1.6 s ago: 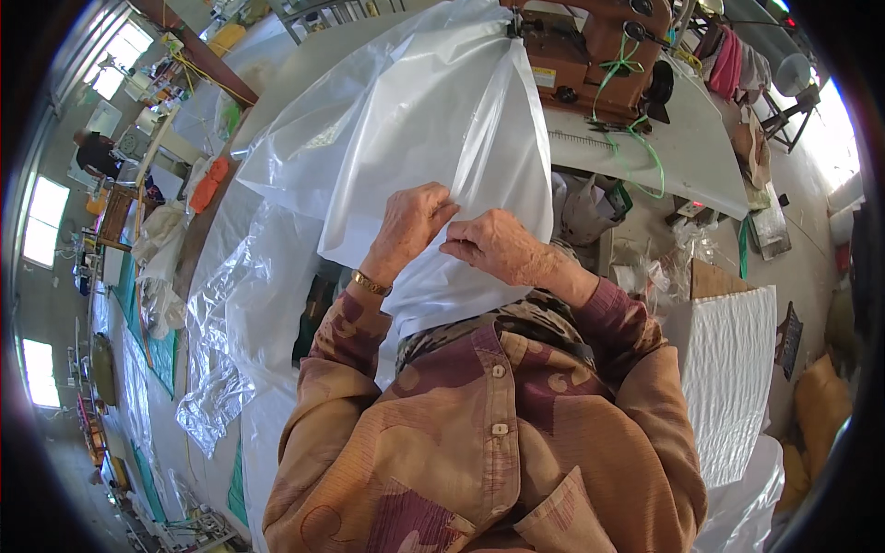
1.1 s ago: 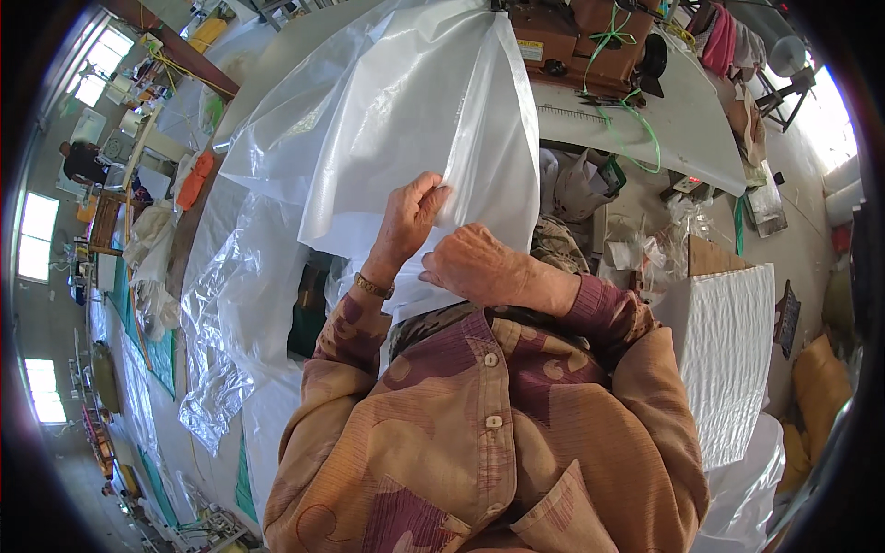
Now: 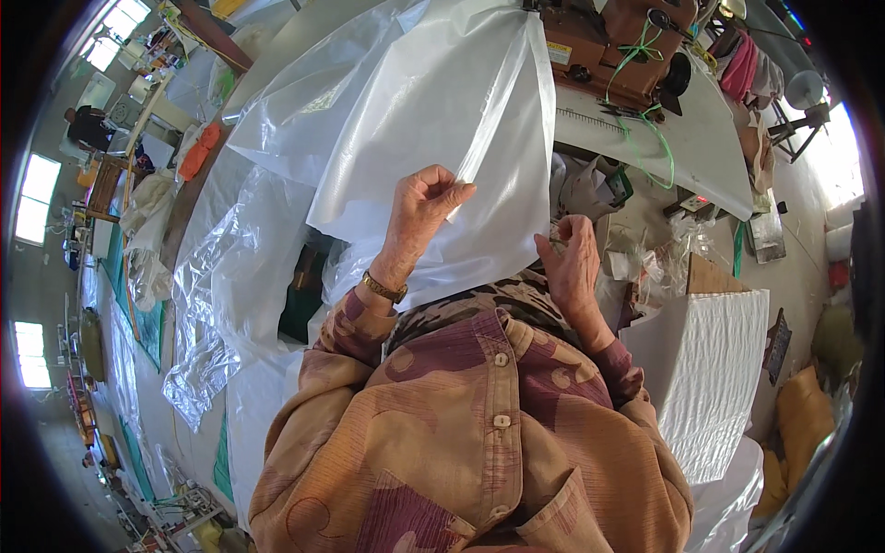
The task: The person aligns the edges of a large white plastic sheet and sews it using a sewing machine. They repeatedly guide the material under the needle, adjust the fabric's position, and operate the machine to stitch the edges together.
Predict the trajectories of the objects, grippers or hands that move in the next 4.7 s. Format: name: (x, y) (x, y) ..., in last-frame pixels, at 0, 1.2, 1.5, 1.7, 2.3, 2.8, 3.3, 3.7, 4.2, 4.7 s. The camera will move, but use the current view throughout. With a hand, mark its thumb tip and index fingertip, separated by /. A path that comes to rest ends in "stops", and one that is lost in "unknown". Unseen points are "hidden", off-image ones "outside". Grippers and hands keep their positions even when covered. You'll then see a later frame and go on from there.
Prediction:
large white plastic sheet: (408, 145) (412, 80) (385, 83) (378, 108) (386, 144) (382, 135) (381, 109) (382, 108) (420, 96) (424, 62)
left hand: (470, 185)/(459, 195) (406, 114)/(400, 119) (427, 178)/(415, 178) (440, 196)/(433, 201) (462, 215)/(461, 221) (451, 216)/(453, 179) (449, 192)/(452, 183) (435, 193)/(437, 188) (486, 211)/(496, 197) (500, 129)/(505, 115)
right hand: (541, 240)/(560, 225) (379, 117)/(398, 100) (360, 166)/(361, 149) (448, 192)/(449, 185) (480, 204)/(468, 199) (473, 199)/(467, 188) (487, 121)/(489, 103) (503, 79)/(502, 60) (515, 61)/(519, 41) (518, 57)/(522, 42)

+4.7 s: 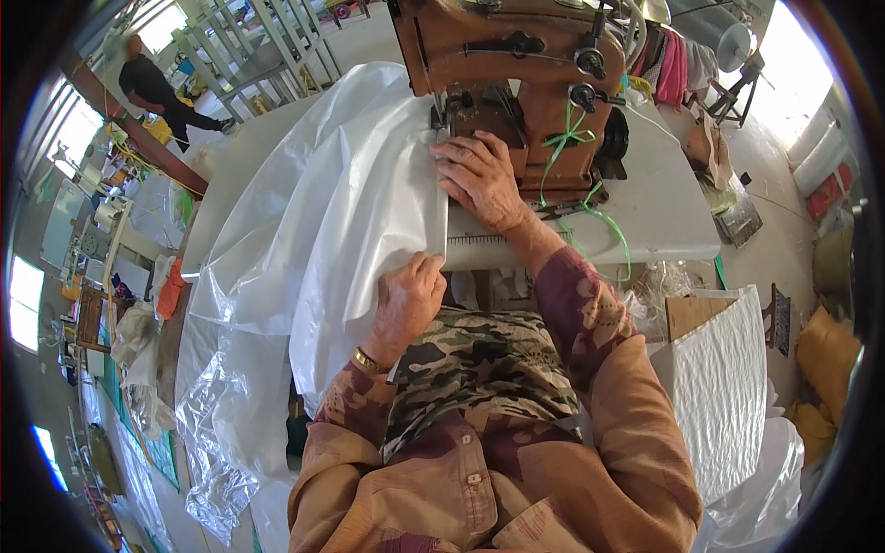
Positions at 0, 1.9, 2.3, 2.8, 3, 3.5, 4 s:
left hand: (438, 273)/(440, 257) (446, 196)/(443, 183) (445, 181)/(439, 175) (442, 177)/(438, 174) (443, 178)/(439, 173) (445, 173)/(439, 169) (450, 184)/(442, 174)
right hand: (440, 184)/(440, 166) (457, 171)/(445, 148) (457, 168)/(445, 145) (460, 168)/(445, 144) stops

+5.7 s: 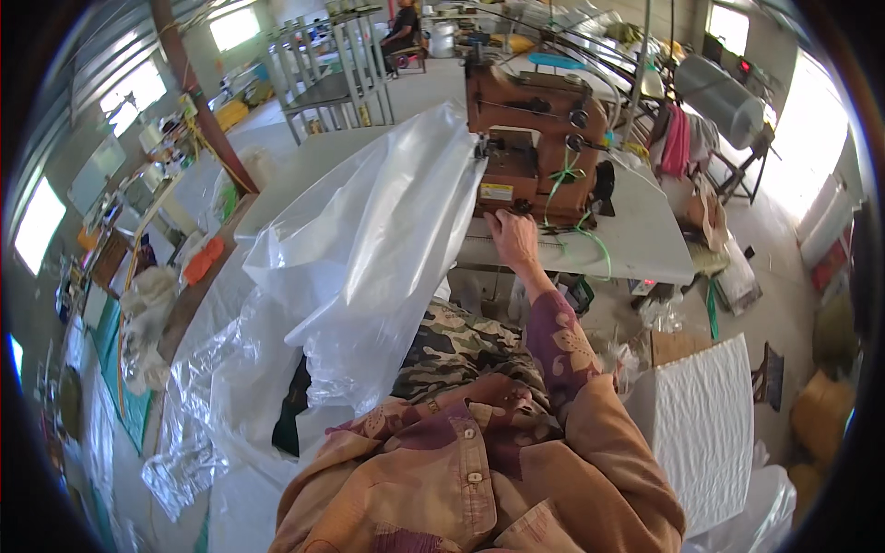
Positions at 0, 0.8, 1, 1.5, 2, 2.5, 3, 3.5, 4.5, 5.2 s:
large white plastic sheet: (366, 249) (366, 249) (388, 245) (426, 236) (439, 241) (424, 240) (389, 253) (372, 265) (375, 258) (408, 278)
left hand: (521, 416)/(530, 412) (325, 170)/(320, 161) (359, 187)/(350, 180) (379, 195)/(375, 195) (384, 192)/(383, 194) (380, 192)/(379, 192) (314, 221)/(312, 225) (235, 259)/(234, 248) (347, 273)/(355, 261) (383, 285)/(381, 277)
right hand: (488, 215)/(501, 226) (490, 231)/(498, 235) (488, 230)/(499, 238) (446, 43)/(460, 36) (499, 39)/(503, 37) (475, 43)/(484, 40) (486, 152)/(486, 135) (441, 293)/(458, 284) (415, 310)/(429, 320) (531, 296)/(526, 292)

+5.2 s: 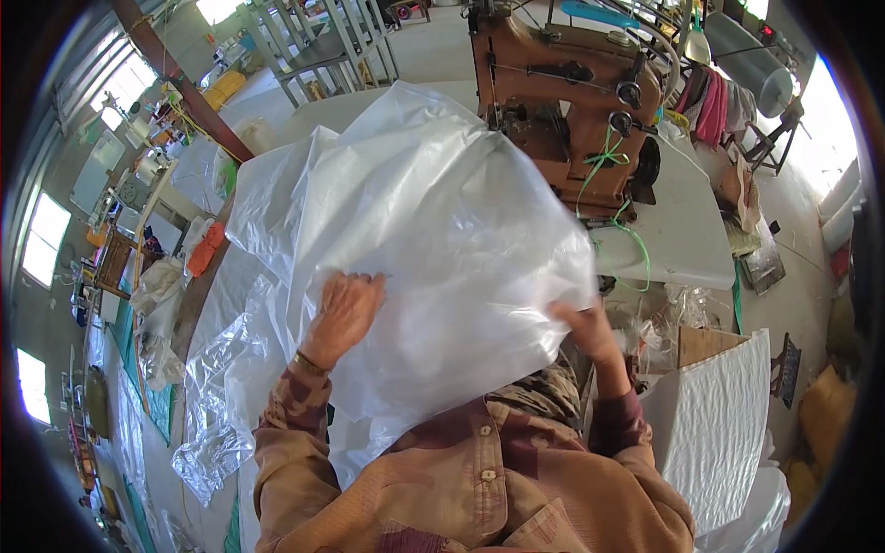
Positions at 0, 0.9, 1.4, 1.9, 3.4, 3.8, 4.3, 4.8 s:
large white plastic sheet: (415, 256) (432, 241) (436, 241) (434, 237) (448, 237) (446, 242) stops
left hand: (380, 296)/(376, 288) (464, 156)/(467, 136) (485, 160)/(483, 137) stops
right hand: (552, 307)/(546, 296) (630, 261)/(612, 275) (615, 239)/(631, 224) (521, 182)/(512, 152) (699, 113)/(704, 118) (653, 142)/(664, 158) (648, 137)/(655, 152) (652, 148)/(655, 161)

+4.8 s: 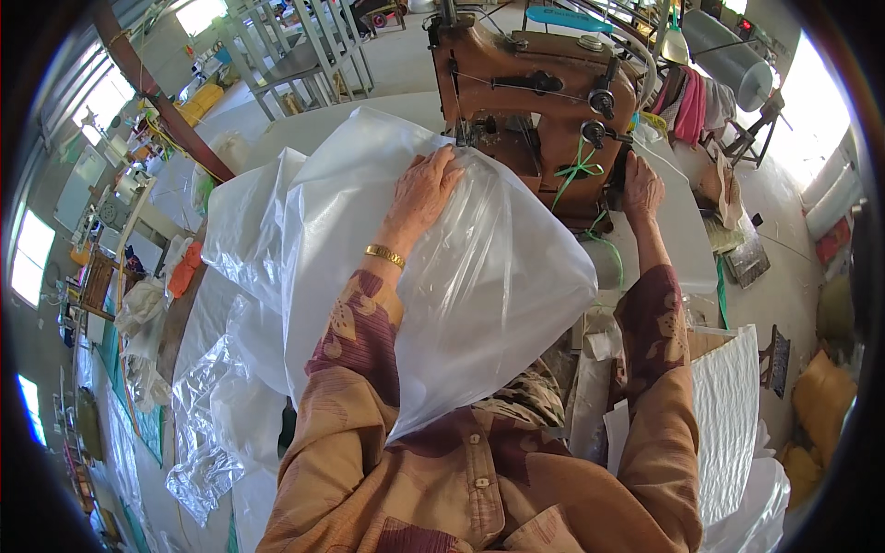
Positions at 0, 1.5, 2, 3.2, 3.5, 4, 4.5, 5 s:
right hand: (630, 154)/(633, 167) (626, 151)/(628, 163) (626, 149)/(628, 163) (495, 171)/(491, 161) (498, 161)/(498, 158) (502, 155)/(483, 144) (491, 160)/(495, 161) (510, 180)/(501, 168)

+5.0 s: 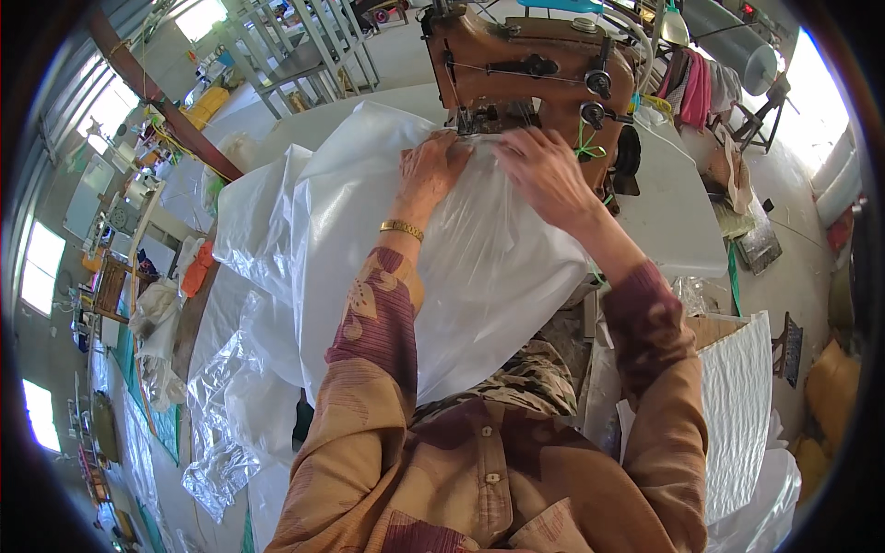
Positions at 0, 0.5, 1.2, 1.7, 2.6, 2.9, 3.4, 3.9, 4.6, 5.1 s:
large white plastic sheet: (422, 256) (423, 252) (424, 257) (422, 253) (401, 250) (397, 255) (392, 259) (400, 273) (408, 278) (411, 275)
left hand: (467, 150)/(453, 135) (471, 149)/(457, 138) (468, 150)/(453, 138) (469, 151)/(455, 137) (417, 282)/(404, 248) (375, 322)/(359, 294) (363, 332)/(376, 331) (435, 351)/(432, 334) (433, 337)/(433, 312) (428, 325)/(431, 325)
right hand: (514, 166)/(505, 154) (650, 139)/(662, 147) (634, 136)/(639, 148) (634, 139)/(638, 152) (634, 142)/(640, 146) (426, 318)/(424, 298) (422, 322)/(428, 312) (491, 277)/(498, 269) (447, 324)/(461, 328) (444, 333)/(455, 331)

